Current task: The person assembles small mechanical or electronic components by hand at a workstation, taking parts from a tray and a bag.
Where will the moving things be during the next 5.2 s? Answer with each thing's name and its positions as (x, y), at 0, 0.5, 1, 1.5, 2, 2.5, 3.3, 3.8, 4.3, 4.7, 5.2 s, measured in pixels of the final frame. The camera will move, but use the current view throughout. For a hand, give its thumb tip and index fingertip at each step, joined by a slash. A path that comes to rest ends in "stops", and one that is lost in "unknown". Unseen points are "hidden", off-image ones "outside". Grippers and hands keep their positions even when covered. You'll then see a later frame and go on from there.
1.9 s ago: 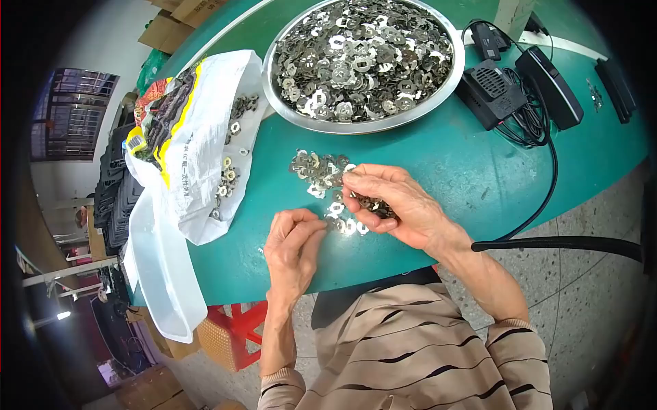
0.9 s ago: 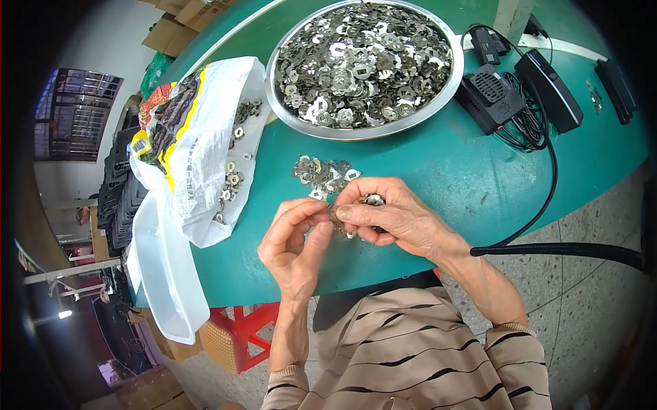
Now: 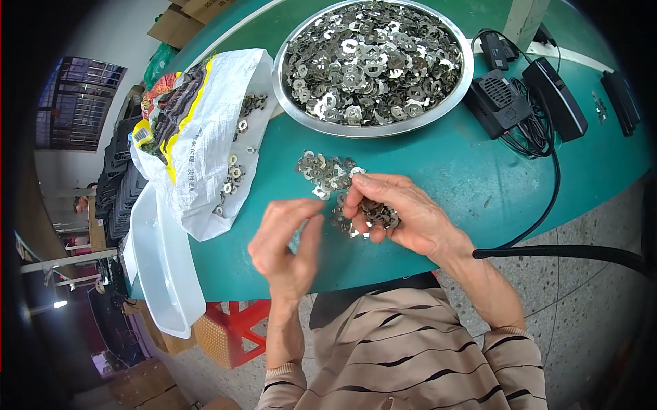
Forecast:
small slotted metal plate: hidden hidden hidden hidden hidden hidden (349, 230) (347, 233) (345, 232) (335, 225) (351, 215)
left hand: (319, 219)/(319, 206) (326, 229)/(326, 216) (316, 214)/(313, 214) (331, 222)/(326, 211) (321, 218)/(310, 198) (333, 216)/(324, 196) (336, 235)/(336, 221) (339, 239)/(343, 228) (337, 238)/(337, 228) (336, 232)/(330, 214) (345, 228)/(345, 210)
right hand: (359, 176)/(353, 206) (357, 180)/(357, 208) (343, 209)/(341, 217) (342, 226)/(345, 224) (348, 211)/(347, 221) (346, 210)/(343, 217) (356, 193)/(345, 200) (357, 192)/(347, 201) (349, 206)/(346, 216) (345, 217)/(347, 223) (352, 192)/(347, 219)

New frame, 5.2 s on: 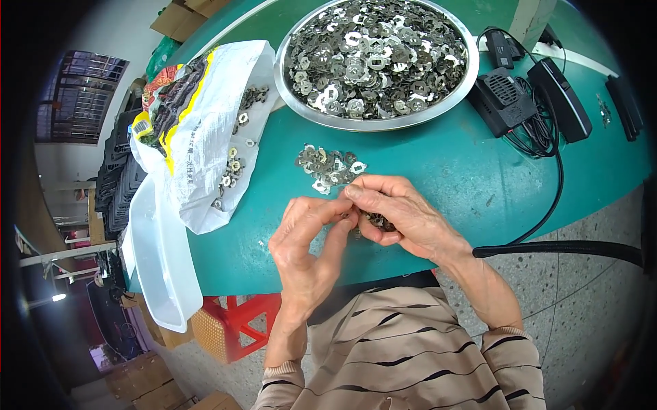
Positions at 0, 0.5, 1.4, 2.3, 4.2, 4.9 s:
bunch of small metal plates: (380, 220) (382, 212) (383, 204) (378, 202) (380, 197) (378, 218)
small slotted metal plate: hidden (358, 229) (338, 220) (340, 214) (340, 207) hidden
left hand: (345, 223)/(346, 204) (340, 221)/(335, 198) (323, 219)/(330, 215) (329, 213)/(334, 204) (334, 218)/(333, 203) (350, 218)/(345, 203)
right hand: (354, 186)/(348, 213) (362, 175)/(349, 201) (347, 199)/(346, 208) (343, 225)/(348, 215) (349, 213)/(348, 205) (354, 188)/(349, 206)

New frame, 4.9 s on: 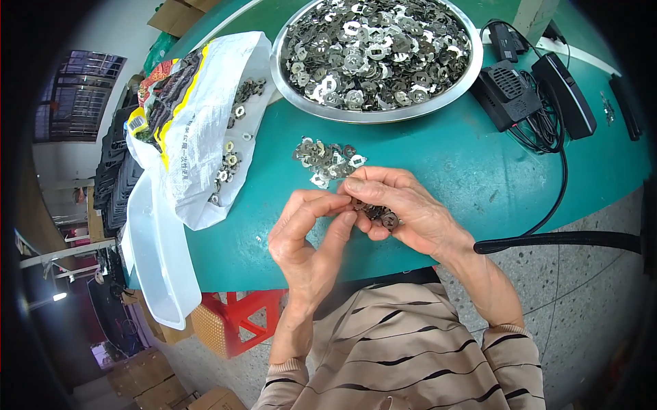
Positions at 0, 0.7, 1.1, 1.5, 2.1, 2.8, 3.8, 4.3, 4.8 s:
bunch of small metal plates: (378, 213) (391, 202) (378, 200) (379, 203) (383, 208) (392, 202) (380, 197) (384, 195) (375, 199)
small slotted metal plate: hidden (343, 202) (328, 218) (340, 210) (367, 200) hidden hidden hidden hidden
small slotted metal plate: hidden hidden hidden hidden hidden (340, 193) (338, 207) (342, 204) (331, 211)
left hand: (348, 214)/(343, 198) (332, 212)/(334, 203) (315, 217)/(323, 214) (326, 209)/(334, 202) (325, 208)/(325, 199) (337, 204)/(337, 187) (333, 216)/(326, 190) (340, 214)/(335, 193) (326, 214)/(325, 205)
right hand: (353, 182)/(347, 201) (360, 173)/(360, 187) (341, 214)/(338, 206) (339, 222)/(342, 212) (358, 177)/(352, 193) (367, 165)/(365, 183) (345, 211)/(345, 207) (351, 197)/(343, 201) (343, 203)/(340, 222)

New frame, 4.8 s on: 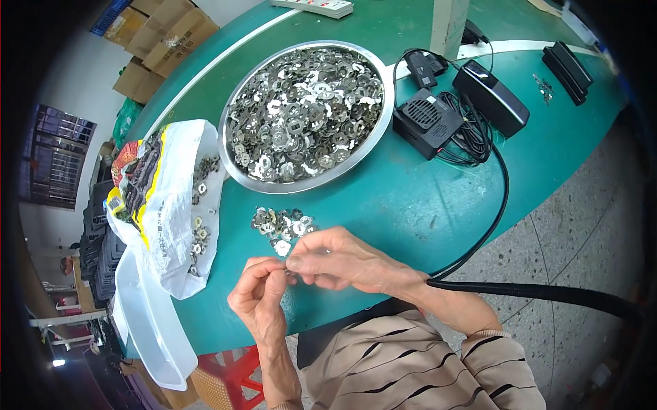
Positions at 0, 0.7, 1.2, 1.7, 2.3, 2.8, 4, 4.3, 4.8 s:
bunch of small metal plates: (320, 252) (320, 250) (319, 250) (319, 250) (327, 250) (323, 254) (339, 249) (336, 249) (335, 252)
left hand: (284, 271)/(282, 264) (281, 270)/(277, 261) (289, 275)/(277, 260) (280, 277)/(274, 270) (284, 270)/(279, 262) (286, 272)/(274, 264) (299, 259)/(299, 244) (292, 263)/(290, 259) (294, 265)/(293, 259)
right hand: (292, 262)/(296, 276) (293, 269)/(295, 271) (295, 267)/(294, 270) (291, 264)/(291, 270) (296, 252)/(291, 256) (294, 275)/(282, 260) (312, 224)/(306, 230) (310, 230)/(299, 229) (307, 228)/(301, 237)

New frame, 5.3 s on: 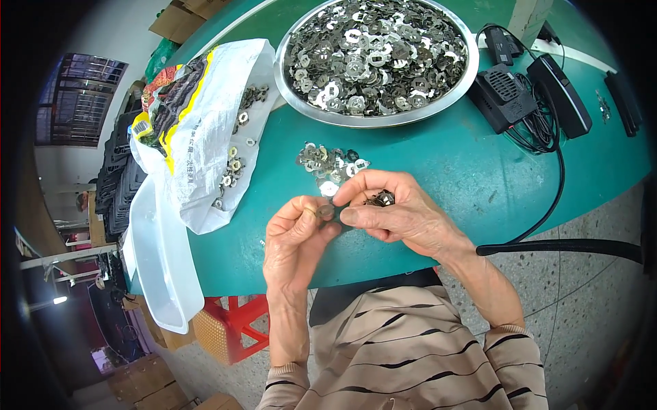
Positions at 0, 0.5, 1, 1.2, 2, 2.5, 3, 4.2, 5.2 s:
bunch of small metal plates: (381, 200) (385, 199) (391, 190) (376, 194) (371, 197) (366, 195) hidden (411, 187) (390, 174)
small slotted metal plate: (326, 212) (341, 208) (347, 202) (329, 207) hidden hidden hidden hidden hidden
left hand: (307, 212)/(316, 208) (327, 209)/(333, 203) (345, 219)/(338, 203) (324, 215)/(320, 203) (322, 210)/(317, 201) (333, 213)/(324, 202) (332, 217)/(326, 207) (352, 212)/(346, 197) (351, 211)/(355, 203)
right hand: (347, 215)/(342, 204) (352, 216)/(352, 208) (358, 199)/(352, 196) (345, 207)/(339, 207) (346, 207)/(340, 209) (341, 205)/(340, 204) (386, 227)/(380, 223) (380, 195)/(379, 199) (367, 151)/(366, 163)

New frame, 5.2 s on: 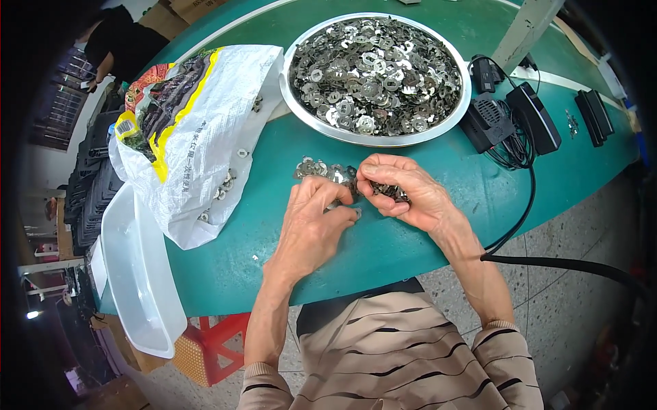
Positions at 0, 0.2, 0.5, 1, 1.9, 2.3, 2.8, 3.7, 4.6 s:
bunch of small metal plates: (389, 191) (387, 193) (375, 192) (380, 207) (377, 192) (377, 193) (381, 196) (374, 211) (381, 209)
small slotted metal plate: (356, 213) (351, 212) (338, 206) hidden hidden hidden hidden hidden hidden
small slotted metal plate: hidden hidden hidden (326, 203) (339, 205) (339, 203) (340, 201) (341, 194) hidden
left hand: (346, 225)/(352, 218) (343, 222)/(344, 215) (328, 203)/(328, 200) (310, 199)/(306, 185) (336, 212)/(333, 204) (336, 207)/(332, 199) (335, 209)/(333, 204) (331, 202)/(328, 195) (313, 215)/(311, 207)
right hand: (369, 168)/(366, 179) (366, 170)/(362, 181) (349, 207)/(346, 200) (357, 181)/(357, 195) (349, 208)/(344, 204) (349, 207)/(345, 206) (354, 197)/(347, 200) (352, 184)/(351, 200) (356, 189)/(349, 196)

